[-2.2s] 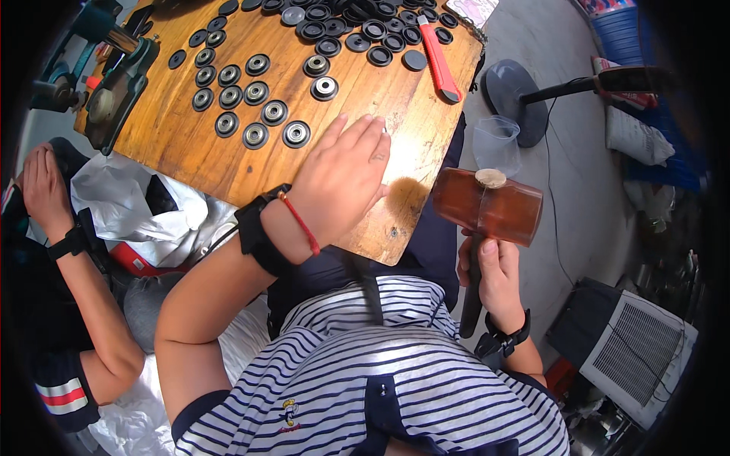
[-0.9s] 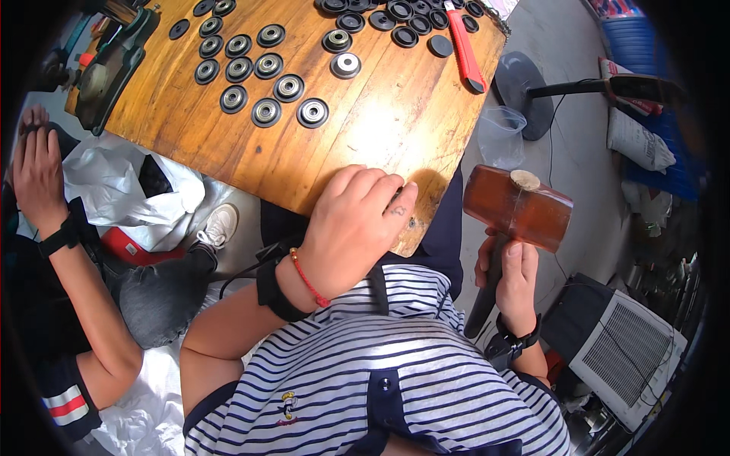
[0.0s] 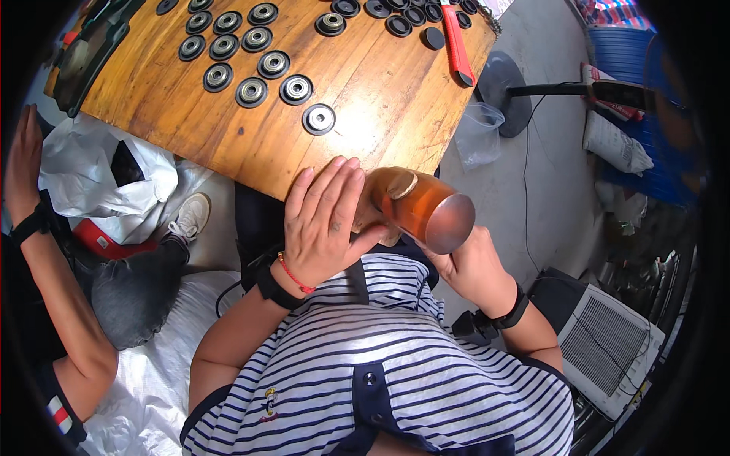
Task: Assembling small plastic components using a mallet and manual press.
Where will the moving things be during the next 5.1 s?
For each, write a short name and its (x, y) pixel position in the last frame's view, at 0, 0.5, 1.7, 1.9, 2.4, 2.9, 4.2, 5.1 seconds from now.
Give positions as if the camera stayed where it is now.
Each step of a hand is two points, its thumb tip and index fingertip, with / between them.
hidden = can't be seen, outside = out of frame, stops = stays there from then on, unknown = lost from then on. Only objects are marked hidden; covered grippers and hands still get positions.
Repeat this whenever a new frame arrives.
brown mallet: (420, 210) (418, 197) (482, 220) (423, 191) (504, 190) (465, 189) hidden hidden
left hand: (381, 225)/(357, 170) (381, 224)/(358, 161) (387, 226)/(371, 164) (385, 222)/(355, 159) (380, 227)/(348, 162) (380, 201)/(393, 177) (253, 9)/outside outside
right hand: (429, 247)/(437, 225) (422, 235)/(434, 212) (456, 250)/(454, 235) (438, 231)/(443, 205) (487, 219)/(465, 211) (477, 194)/(465, 196) (454, 161)/(454, 155) (421, 154)/(428, 148)

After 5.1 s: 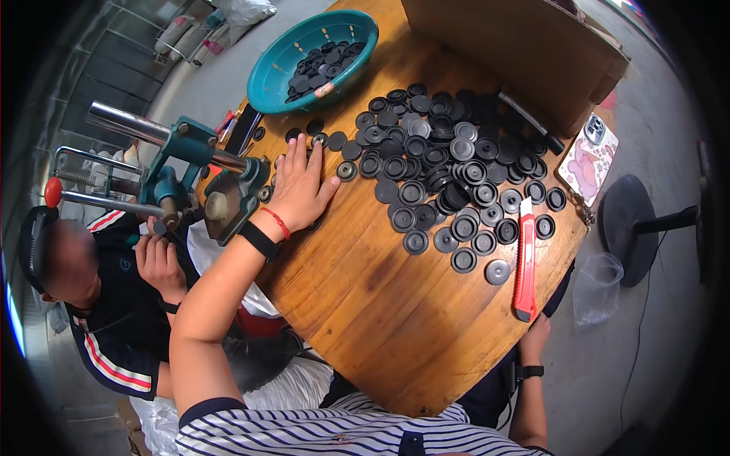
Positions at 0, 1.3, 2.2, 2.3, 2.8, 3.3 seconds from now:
left hand: (332, 179)/(319, 143) (378, 149)/(389, 120) (409, 346)/(417, 316) (401, 362)/(408, 334) (402, 300)/(420, 281) (374, 310)/(380, 293)
right hand: (528, 320)/(538, 313) (518, 364)/(521, 355) (442, 347)/(448, 316) (444, 357)/(450, 325) (473, 333)/(467, 307) (462, 313)/(472, 289)

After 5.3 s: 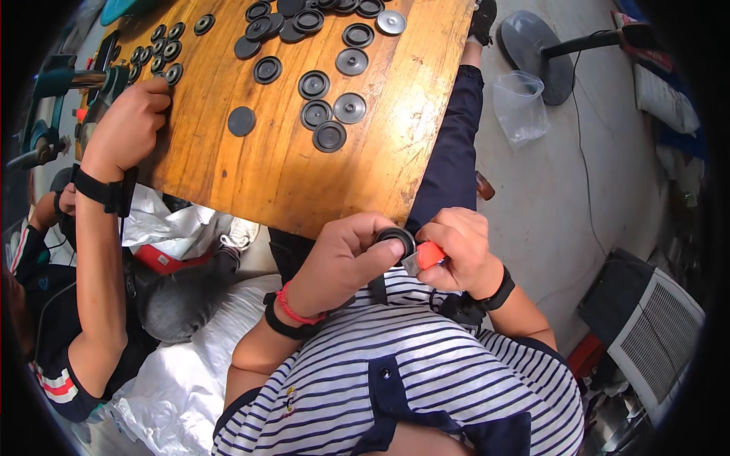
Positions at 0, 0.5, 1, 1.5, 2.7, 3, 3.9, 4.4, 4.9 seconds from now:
red utility knife: (427, 255) (439, 266) (423, 217) (431, 281) (456, 54) (429, 22) stops
black rimmed plastic cap: (395, 242) (396, 265) (406, 314) (396, 285) (315, 189) (316, 187) (316, 187) hidden hidden
flat black plastic disc: (241, 121) (241, 121) (241, 121) (241, 121) (241, 121) (239, 123) (272, 142) (237, 113) (237, 113)
black rimmed plastic cap: (330, 137) (330, 137) (330, 137) (330, 137) (330, 137) (330, 137) (330, 137) (321, 174) (333, 182)
flat black plastic disc: (349, 108) (349, 108) (349, 108) (349, 108) (349, 108) (349, 108) (349, 111) (346, 93) (352, 99)
black rimmed plastic cap: (267, 70) (267, 70) (267, 70) (267, 70) (267, 70) (267, 70) (267, 70) (267, 70) (274, 101)
black rimmed plastic cap: (316, 114) (316, 114) (316, 114) (316, 114) (316, 114) (316, 114) (316, 114) (314, 112) (329, 140)
left hand: (398, 248)/(406, 248) (400, 267)/(402, 267) (399, 311)/(399, 310) (395, 290)/(394, 291) (321, 191)/(289, 206) (261, 135)/(238, 133) (279, 164)/(275, 141) (305, 168)/(308, 115) (338, 188)/(327, 123)
right hand: (406, 278)/(422, 235) (419, 294)/(432, 246) (403, 251)/(427, 222) (409, 311)/(422, 263) (457, 24)/(448, 24) (376, 87)/(381, 55) (358, 137)/(349, 108) (380, 106)/(364, 70) (378, 106)/(356, 84)

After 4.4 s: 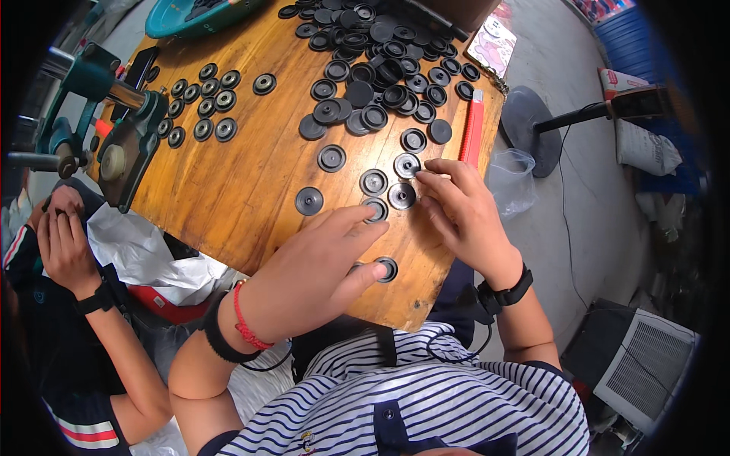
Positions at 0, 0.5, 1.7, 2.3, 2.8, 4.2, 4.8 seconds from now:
flat black plastic disc: (309, 201) (309, 201) (257, 214) (188, 194) stops
black rimmed plastic cap: (331, 158) (339, 192) hidden hidden hidden hidden hidden
black rimmed plastic cap: (374, 210) (374, 231) hidden hidden hidden hidden hidden
left hand: (374, 266)/(376, 217) (383, 277)/(380, 219) (405, 295)/(391, 243) (390, 291)/(378, 238) (328, 206)/(319, 165) (258, 250)/(264, 230) (351, 217)/(359, 182)
right hand: (428, 210)/(421, 179) (423, 209)/(408, 187) (292, 207)/(258, 202) (342, 160)/(325, 127) (386, 197)/(378, 158) (415, 244)/(413, 206) (399, 180)/(396, 150)

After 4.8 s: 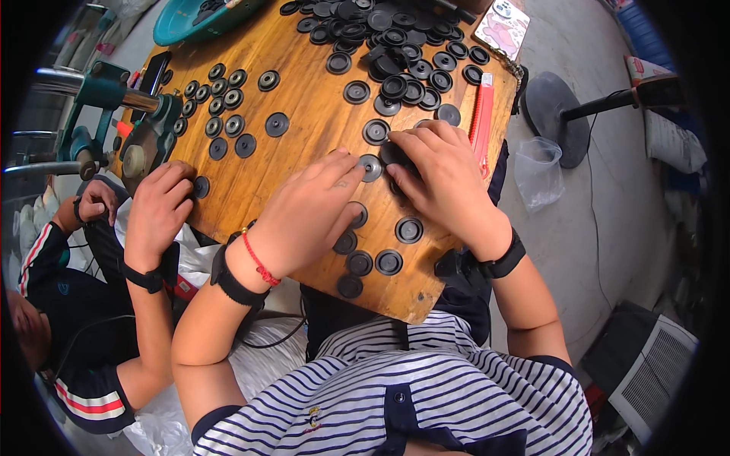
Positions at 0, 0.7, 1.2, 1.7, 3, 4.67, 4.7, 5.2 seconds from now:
left hand: (353, 205)/(361, 170) (369, 205)/(382, 177) (396, 203)/(412, 175) (414, 258)/(415, 210) (394, 268)/(379, 205) (385, 266)/(369, 224) (386, 266)/(371, 224) (388, 261)/(374, 221)
right hand: (402, 167)/(398, 137) (454, 206)/(456, 195) (437, 238)/(440, 213) (435, 216)/(434, 195) (403, 183)/(384, 149) (350, 87)/(330, 65) (350, 87)/(329, 65) (386, 119)/(364, 91)

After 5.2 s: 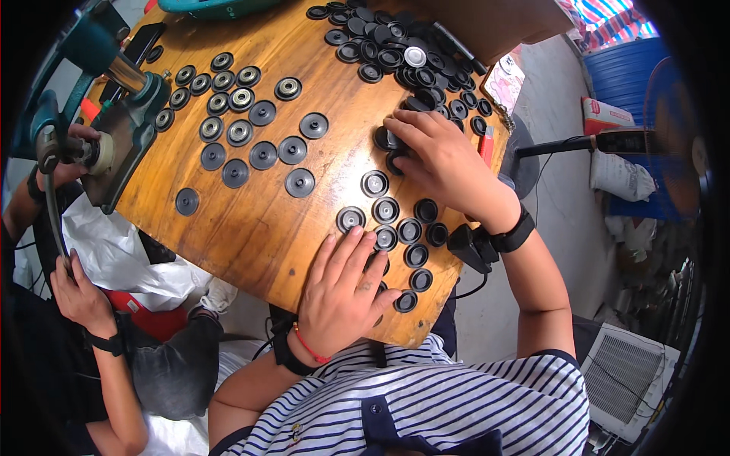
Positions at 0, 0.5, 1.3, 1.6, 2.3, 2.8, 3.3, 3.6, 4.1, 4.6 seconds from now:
right hand: (406, 158)/(392, 125) (375, 155)/(374, 123) (402, 157)/(365, 127) (430, 140)/(400, 103) (445, 169)/(439, 151) (436, 132)/(435, 116) (418, 83)/(424, 84) (421, 85)/(421, 74) (450, 138)/(430, 104) (416, 162)/(396, 143)

